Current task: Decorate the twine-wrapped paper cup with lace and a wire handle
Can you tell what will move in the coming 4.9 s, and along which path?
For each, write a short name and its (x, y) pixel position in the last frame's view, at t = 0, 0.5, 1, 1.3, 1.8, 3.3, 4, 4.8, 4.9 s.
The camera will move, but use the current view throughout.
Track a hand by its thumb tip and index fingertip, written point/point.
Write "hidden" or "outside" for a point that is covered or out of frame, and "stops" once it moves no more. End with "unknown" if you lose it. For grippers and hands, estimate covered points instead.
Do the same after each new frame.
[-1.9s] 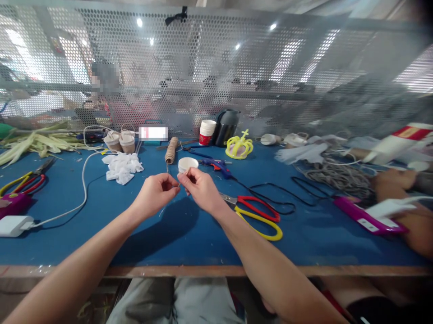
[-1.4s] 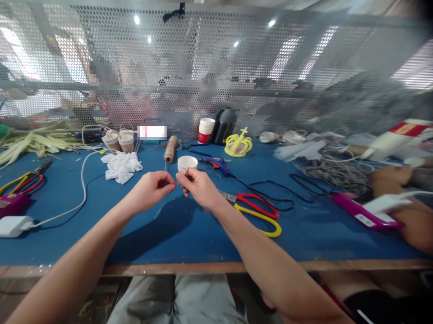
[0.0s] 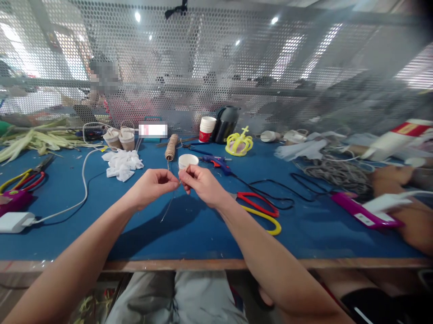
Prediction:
thin metal wire partly wrapped in twine: (175, 191) (176, 189) (176, 176) (180, 176) (179, 182) (178, 186) stops
right hand: (177, 171)/(183, 180) (177, 170)/(184, 179) (178, 170)/(178, 177) (183, 166)/(180, 171) (180, 168)/(183, 177) (177, 170)/(183, 179) (178, 171)/(185, 180) stops

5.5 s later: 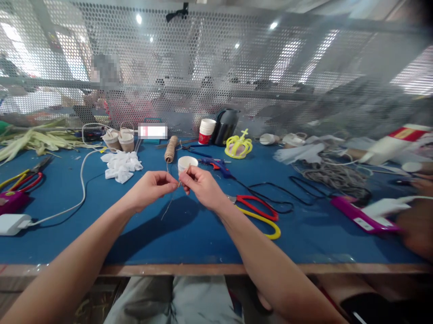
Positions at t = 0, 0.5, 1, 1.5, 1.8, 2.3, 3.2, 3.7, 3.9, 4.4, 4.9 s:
thin metal wire partly wrapped in twine: (176, 190) (176, 190) (174, 191) (175, 191) (175, 192) (176, 191) (176, 191) (177, 189) (178, 188) (182, 181) (177, 187)
left hand: (179, 185)/(175, 189) (180, 188)/(173, 190) (178, 185)/(175, 188) (179, 186)/(174, 190) (181, 187)/(174, 190) (180, 187)/(174, 190) (178, 187)/(175, 190) (177, 185)/(174, 190) (182, 185)/(176, 188) (188, 176)/(180, 181) (183, 183)/(178, 186)

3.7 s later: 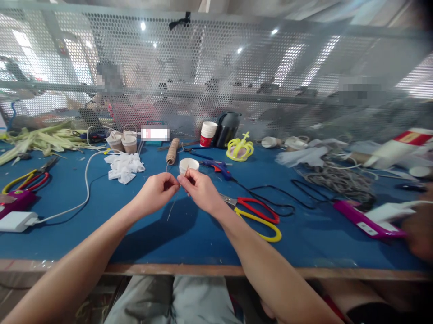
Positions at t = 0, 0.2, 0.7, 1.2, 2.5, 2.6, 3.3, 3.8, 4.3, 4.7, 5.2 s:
thin metal wire partly wrapped in twine: (179, 190) (180, 189) (184, 182) (179, 188) stops
left hand: (179, 186)/(176, 191) (183, 186)/(177, 189) (190, 178)/(181, 182) (184, 184)/(180, 187) (187, 181)/(180, 184) (187, 182)/(179, 184) (183, 182)/(177, 185) (184, 182)/(177, 186) (183, 185)/(178, 187) stops
right hand: (178, 176)/(186, 185) (179, 176)/(187, 184) (181, 169)/(183, 175) (180, 173)/(186, 181) (183, 167)/(185, 175) (184, 168)/(184, 175) (180, 173)/(185, 180) (179, 175)/(183, 180) (180, 176)/(186, 184) stops

